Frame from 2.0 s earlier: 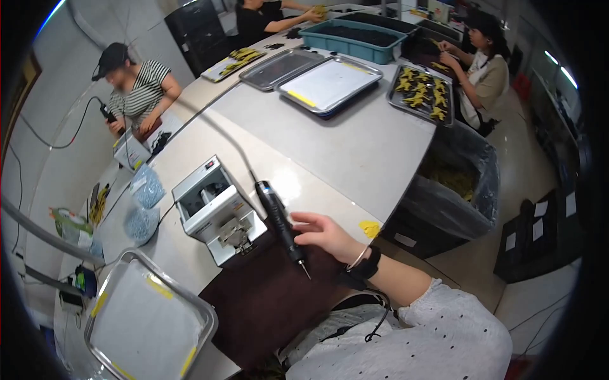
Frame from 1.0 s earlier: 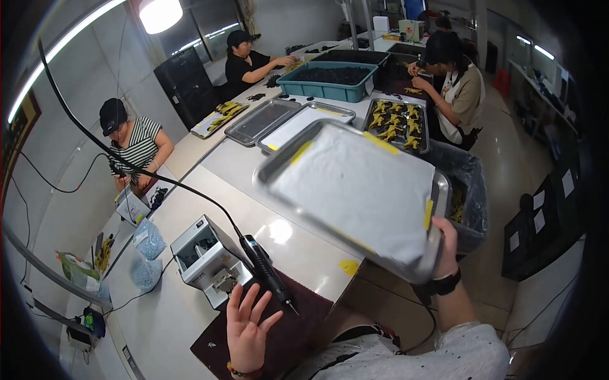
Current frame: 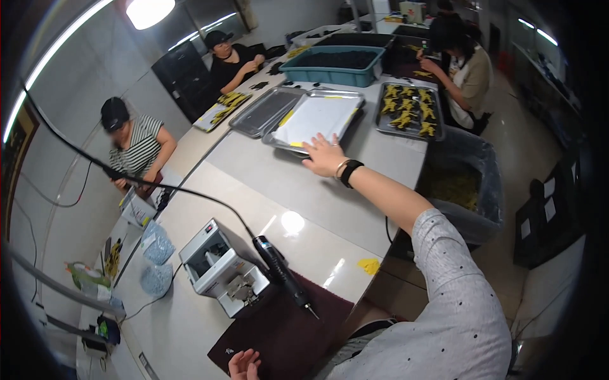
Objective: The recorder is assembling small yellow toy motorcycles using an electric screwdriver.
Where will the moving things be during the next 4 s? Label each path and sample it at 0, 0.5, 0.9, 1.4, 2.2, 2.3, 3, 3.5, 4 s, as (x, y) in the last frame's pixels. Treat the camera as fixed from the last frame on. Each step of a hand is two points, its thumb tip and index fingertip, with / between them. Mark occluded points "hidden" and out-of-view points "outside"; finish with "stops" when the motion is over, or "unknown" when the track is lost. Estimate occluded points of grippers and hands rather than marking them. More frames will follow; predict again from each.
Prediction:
metal tray of yellow toy motorcycles: (409, 109) (409, 109) (409, 109) (419, 132) (358, 249) (310, 307) outside (212, 375) (212, 375)
black electric screwdriver: (281, 272) (281, 272) (281, 272) (281, 272) (281, 272) (281, 272) (281, 272) (289, 252) (301, 299)
yellow toy motorcycle: (427, 129) (427, 129) (427, 127) (441, 149) (448, 283) (409, 336) (236, 372) (236, 369) (219, 364)
left hand: (251, 363)/(243, 351) (274, 358)/(270, 352) (270, 362)/(269, 359) (270, 360)/(268, 356) outside/(268, 344) outside/(261, 358) outside outside (232, 368)/(218, 365)
right hand: (305, 162)/(307, 143) (299, 139)/(308, 126) (425, 129)/(420, 136) (435, 157)/(436, 155) (488, 248)/(463, 234) (457, 265)/(423, 244) (296, 274)/(304, 245) (317, 252)/(306, 225) (353, 279)/(334, 235)

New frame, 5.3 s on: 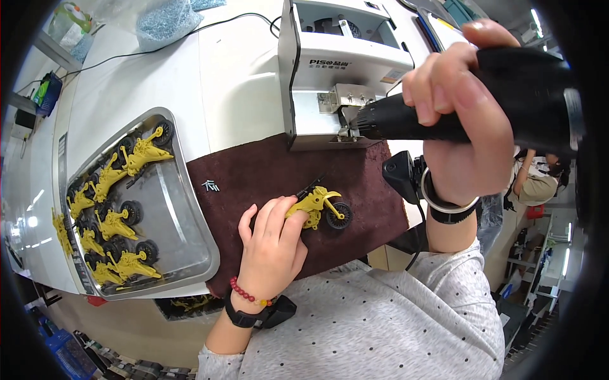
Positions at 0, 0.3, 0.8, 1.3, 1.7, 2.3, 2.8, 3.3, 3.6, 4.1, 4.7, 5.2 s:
black electric screwdriver: (471, 104) (465, 185) (398, 194) (385, 197) (428, 241) (435, 247) (421, 253) (363, 231) (347, 223) (409, 213) (463, 139) (451, 131)
small metal screw: hidden (342, 188) (306, 203) (314, 223) (319, 236) (323, 242) (324, 237) hidden hidden hidden hidden hidden
left hand: (295, 240)/(303, 216) (333, 251)/(333, 211) (340, 252)/(337, 224) (340, 255)/(334, 225) (329, 239)/(325, 233) (330, 242)/(328, 234) (333, 240)/(328, 227) (324, 227)/(309, 200) (322, 228)/(312, 202) (324, 229)/(311, 203) (310, 232)/(304, 203) (310, 232)/(304, 204)
right hand: (486, 86)/(455, 15) (522, 192)/(524, 94) (446, 229)/(457, 140) (453, 230)/(465, 142) (498, 280)/(525, 204) (502, 281)/(529, 208) (478, 298)/(517, 222) (417, 260)/(443, 172) (368, 235)/(396, 189) (475, 247)/(488, 111) (521, 138)/(524, 59) (493, 104)/(489, 27)

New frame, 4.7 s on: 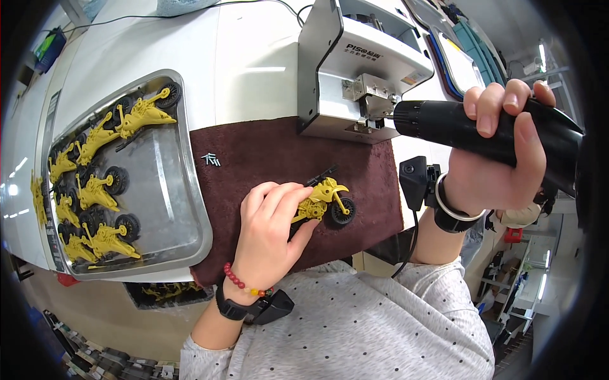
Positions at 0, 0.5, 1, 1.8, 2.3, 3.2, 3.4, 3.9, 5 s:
black electric screwdriver: (490, 131) (486, 122) (485, 157) (484, 150) (478, 133) (441, 217) (432, 214) (415, 233) (482, 147)
right hand: (530, 140)/(536, 79) (512, 108)/(513, 50) (527, 151)/(530, 85) (542, 165)/(550, 115) (518, 127)/(525, 74) (463, 247)/(501, 184) (443, 247)/(481, 177) (381, 263)/(425, 227) (535, 168)/(549, 115)

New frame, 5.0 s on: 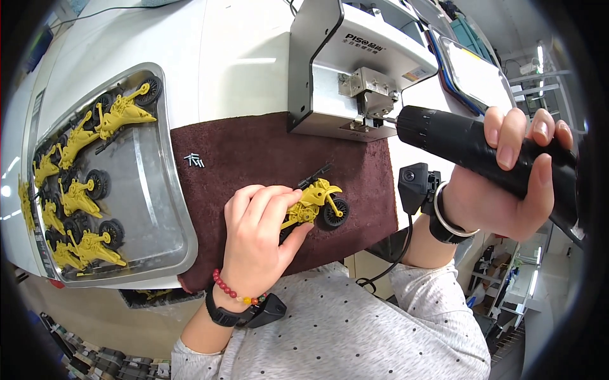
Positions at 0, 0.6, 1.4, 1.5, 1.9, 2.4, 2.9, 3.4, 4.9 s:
black electric screwdriver: (490, 157) (482, 98) (450, 252) (449, 256) (437, 269) (465, 246) (485, 241) (488, 164) (477, 177)
yellow toy motorcycle: hidden hidden (306, 204) (308, 204) (309, 204) (320, 209) (317, 208) (324, 196) (326, 194)
right hand: (544, 184)/(562, 131) (519, 147)/(534, 53) (438, 289)/(482, 260) (435, 290)/(478, 264) (402, 299)/(439, 286) (463, 289)/(512, 260) (500, 286)/(541, 245) (543, 207)/(566, 159) (516, 242)/(559, 191)

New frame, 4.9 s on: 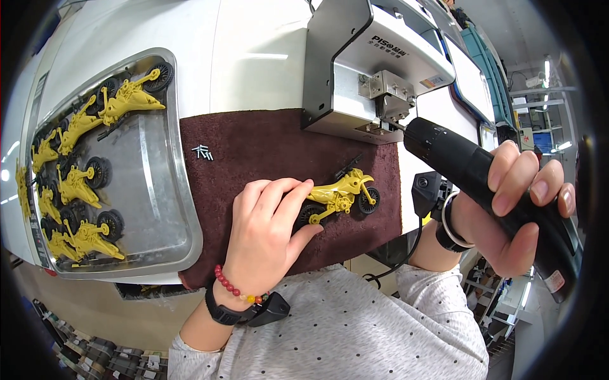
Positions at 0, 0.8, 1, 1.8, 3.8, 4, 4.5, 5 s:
black electric screwdriver: (490, 188) (492, 96) (496, 120) (419, 295) (457, 264) (466, 273) (452, 276) (454, 282)
small metal screw: hidden hidden hidden hidden hidden (326, 216) (329, 232) (331, 226)
left hand: (310, 230)/(309, 185) (309, 228)/(308, 185) (309, 228)/(306, 186) (312, 229)/(311, 187) (308, 207)/(304, 205) (320, 213)/(319, 213) (323, 225)/(329, 227) (321, 223)/(316, 203)
right hand: (522, 252)/(563, 206) (533, 68)/(516, 11) (545, 182)/(567, 105) (403, 356)/(443, 344) (490, 303)/(515, 273) (505, 307)/(525, 276) (498, 323)/(521, 293) (488, 331)/(518, 298)

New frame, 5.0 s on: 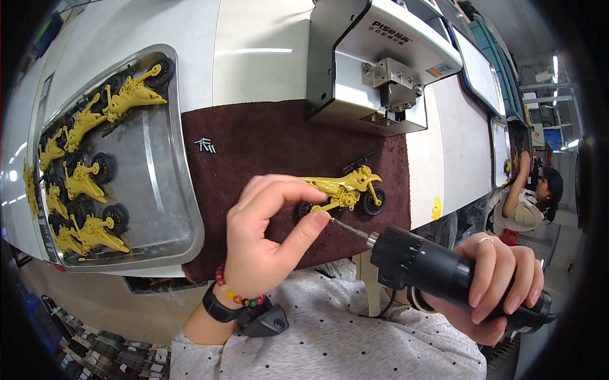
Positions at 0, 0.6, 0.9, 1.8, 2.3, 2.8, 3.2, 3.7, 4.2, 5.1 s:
black electric screwdriver: (459, 278) (424, 285) (410, 290) (492, 237) (505, 186) (470, 199) (468, 203) (474, 253) (475, 256) (472, 258)
yellow toy motorcycle: (340, 189) (336, 189) (336, 189) (346, 222) (326, 205) (287, 208) (288, 211) stops
small metal screw: (331, 218) (306, 218) hidden hidden hidden hidden hidden hidden hidden hidden
small metal screw: hidden hidden hidden (353, 186) (353, 186) (353, 186) (353, 186) (347, 231) (347, 237) (350, 232)
left hand: (321, 216)/(316, 195) (310, 221)/(315, 179) (312, 221)/(317, 179) (328, 233)/(332, 211) (347, 277)/(330, 261) (310, 251)/(290, 246) (303, 230)/(290, 207) (338, 234)/(336, 226) (337, 235)/(336, 233) (338, 229)/(334, 229)
right hand: (493, 333)/(526, 298) (421, 341)/(481, 312) (401, 336)/(457, 319) (529, 284)/(559, 245) (552, 223)/(572, 186) (484, 206)/(511, 163) (485, 215)/(512, 170) (520, 282)/(539, 243) (524, 280)/(539, 242) (519, 282)/(540, 238)

